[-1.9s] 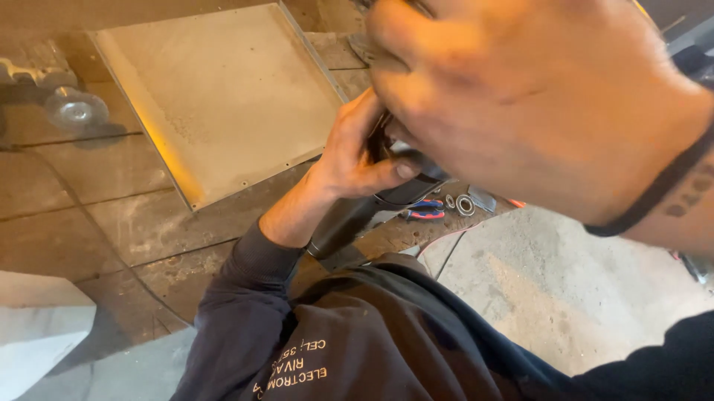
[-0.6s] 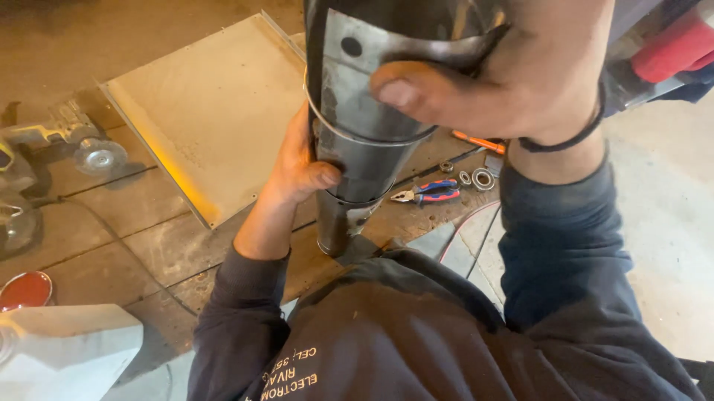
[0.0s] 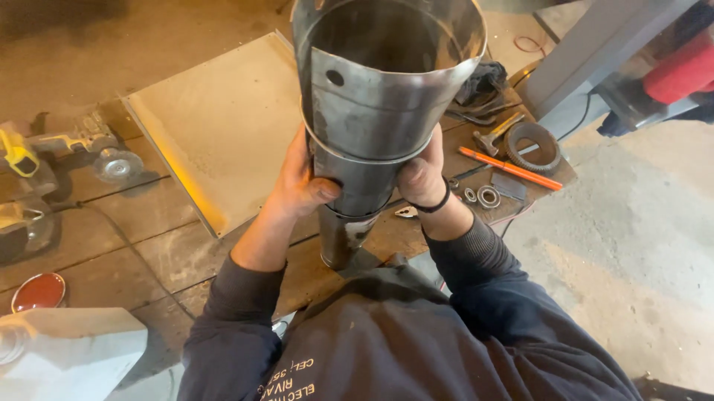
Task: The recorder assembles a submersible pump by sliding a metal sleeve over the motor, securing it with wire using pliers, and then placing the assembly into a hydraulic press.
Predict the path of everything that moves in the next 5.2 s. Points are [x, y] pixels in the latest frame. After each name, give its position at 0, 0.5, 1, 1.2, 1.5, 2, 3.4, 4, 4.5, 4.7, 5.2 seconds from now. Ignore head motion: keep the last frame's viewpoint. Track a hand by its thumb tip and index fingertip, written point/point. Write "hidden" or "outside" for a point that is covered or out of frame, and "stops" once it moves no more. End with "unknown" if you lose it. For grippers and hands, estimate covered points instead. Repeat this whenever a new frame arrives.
steel pump cylinder with wired metal sleeve: [366, 145] [380, 152] [383, 152] [377, 156] [360, 156] [347, 164] [344, 153] [392, 130] [363, 134] [367, 132] [369, 145]
left hand: [326, 195]/[335, 100] [328, 200]/[334, 102] [360, 203]/[339, 103] [370, 206]/[341, 100] [374, 203]/[329, 126] [354, 210]/[319, 142] [369, 179]/[263, 128] [401, 166]/[293, 132] [398, 174]/[300, 119] [412, 171]/[309, 117] [406, 182]/[309, 127]
right hand: [416, 175]/[409, 97] [404, 204]/[405, 114] [409, 200]/[408, 112] [411, 196]/[404, 114] [409, 194]/[397, 139] [413, 188]/[379, 117] unknown

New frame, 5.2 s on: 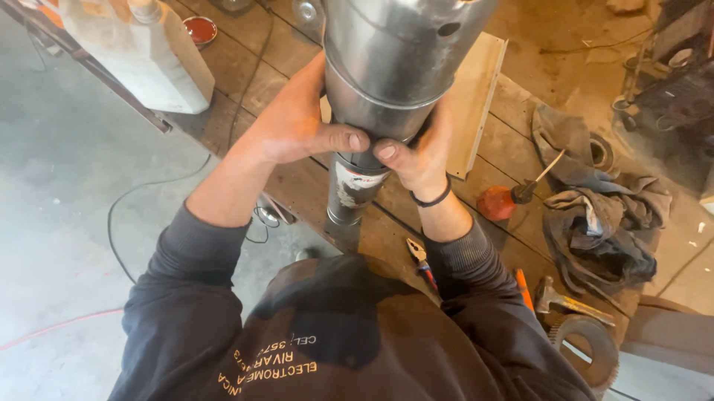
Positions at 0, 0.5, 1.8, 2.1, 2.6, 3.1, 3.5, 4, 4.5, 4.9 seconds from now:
steel pump cylinder with wired metal sleeve: [377, 100] [375, 92] [378, 133] [373, 133] [374, 118] [351, 87] [349, 77] [350, 65] [380, 71] [393, 73]
left hand: [362, 147]/[358, 42] [366, 148]/[357, 52] [427, 75]/outside [403, 80]/outside [347, 90]/outside [312, 90]/[408, 55] [366, 73]/[449, 111] [350, 75]/[446, 120] [338, 107]/[422, 63] [345, 100]/[431, 59]
right hand: [386, 150]/[414, 63] [384, 147]/[407, 65] [502, 73]/outside [494, 59]/outside [520, 82]/outside [425, 70]/[544, 13] outside outside [377, 79]/[453, 24] [477, 128]/outside

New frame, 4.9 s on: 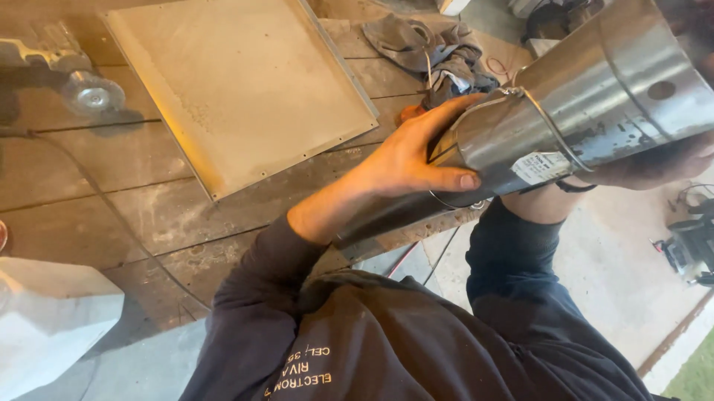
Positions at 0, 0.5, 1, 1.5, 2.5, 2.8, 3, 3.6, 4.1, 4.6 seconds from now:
steel pump cylinder with wired metal sleeve: [508, 139] [499, 157] [477, 156] [458, 145] [435, 172] [448, 172] [450, 165] [460, 157] [476, 168] [477, 167]
left hand: [471, 186]/[479, 98] [459, 188]/[488, 115] [429, 167]/[465, 122] [405, 140]/[454, 120] [395, 165]/[402, 126] [412, 180]/[404, 149] [421, 179]/[405, 148] [445, 204]/[414, 149] [472, 226]/[452, 114] [484, 219]/[456, 116]
right hand: outside [710, 158]/outside [688, 166]/[695, 114] [632, 148]/[632, 107] [500, 206]/[500, 144] [496, 204]/[476, 145] [495, 190]/[463, 131] [492, 191]/[452, 125] [478, 216]/[470, 133] [491, 217]/[467, 130]

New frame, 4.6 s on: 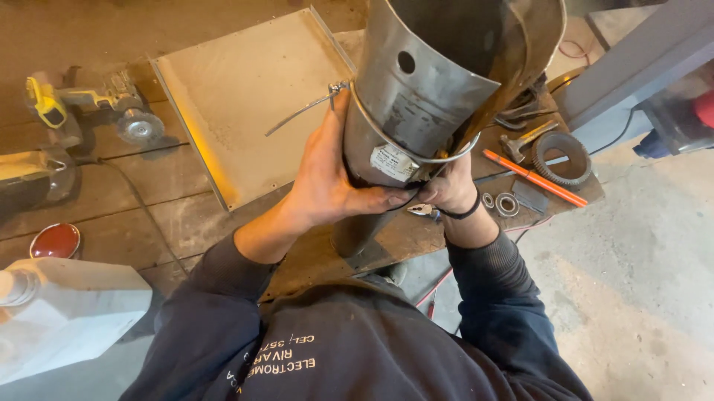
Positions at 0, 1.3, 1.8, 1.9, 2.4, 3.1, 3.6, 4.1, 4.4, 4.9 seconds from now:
steel pump cylinder with wired metal sleeve: [407, 139] [391, 135] [394, 115] [394, 112] [389, 124] [379, 146] [387, 124] [389, 122] [387, 131] [397, 145]
left hand: [401, 195]/[364, 83] [349, 26]/outside [392, 144]/outside [391, 145]/outside [383, 153]/outside [373, 154]/[411, 6] [378, 150]/outside [379, 167]/outside [371, 169]/outside [378, 192]/[428, 39]
right hand: [428, 197]/[419, 104] [480, 142]/outside [455, 147]/[453, 11] [451, 145]/[454, 10] [452, 146]/[446, 31] [469, 132]/[470, 44] [441, 156]/[447, 16] [449, 154]/[438, 43] [449, 154]/[428, 60] [462, 173]/[432, 61]

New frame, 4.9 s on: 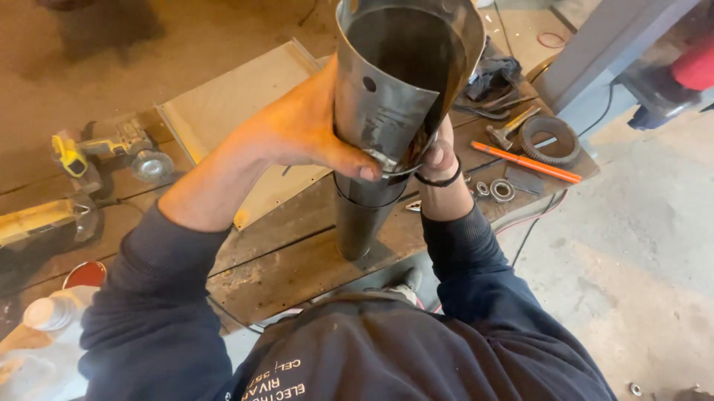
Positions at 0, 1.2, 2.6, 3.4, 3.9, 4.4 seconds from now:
left hand: [369, 178]/[392, 50] [356, 172]/[381, 98] [364, 193]/[351, 103] [379, 187]/[347, 109] [381, 184]/[351, 95] [387, 187]/[352, 102]
right hand: [440, 155]/[404, 68] [432, 128]/[432, 114] [400, 192]/[392, 107] [417, 183]/[418, 101] [407, 177]/[398, 97] [418, 183]/[421, 97]

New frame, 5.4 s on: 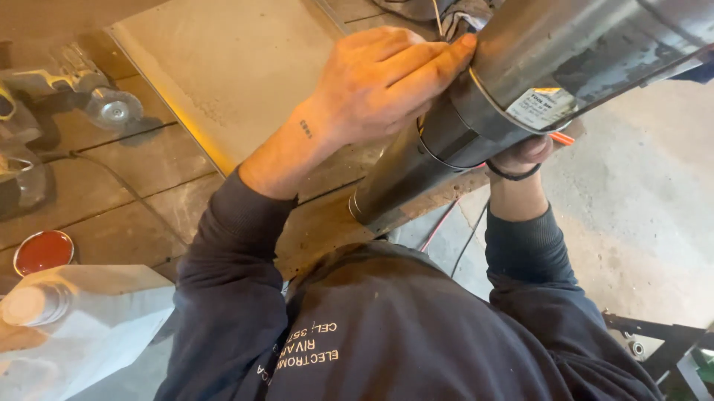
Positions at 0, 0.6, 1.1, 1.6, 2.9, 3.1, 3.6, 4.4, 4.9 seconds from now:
steel pump cylinder with wired metal sleeve: [491, 106] [486, 105] [472, 109] [468, 111] [484, 96] [496, 94] [464, 99] [458, 91] [447, 106]
red and blue handled pliers: [480, 166] [480, 166] [480, 166] [480, 166] [472, 125] [506, 115] [638, 9] outside [575, 19]
left hand: [430, 79]/[465, 41] [427, 71]/[447, 53] [419, 136]/[445, 45] [452, 166]/[453, 75] [515, 113]/[441, 41] [527, 110]/[452, 30] [489, 107]/outside [496, 70]/outside [493, 84]/outside
right hand: [546, 141]/[521, 58] [531, 148]/[505, 74] [458, 176]/[500, 104] [441, 187]/[465, 114] [474, 127]/[464, 123] [497, 128]/[488, 119] [636, 32]/outside [581, 3]/outside [606, 31]/outside

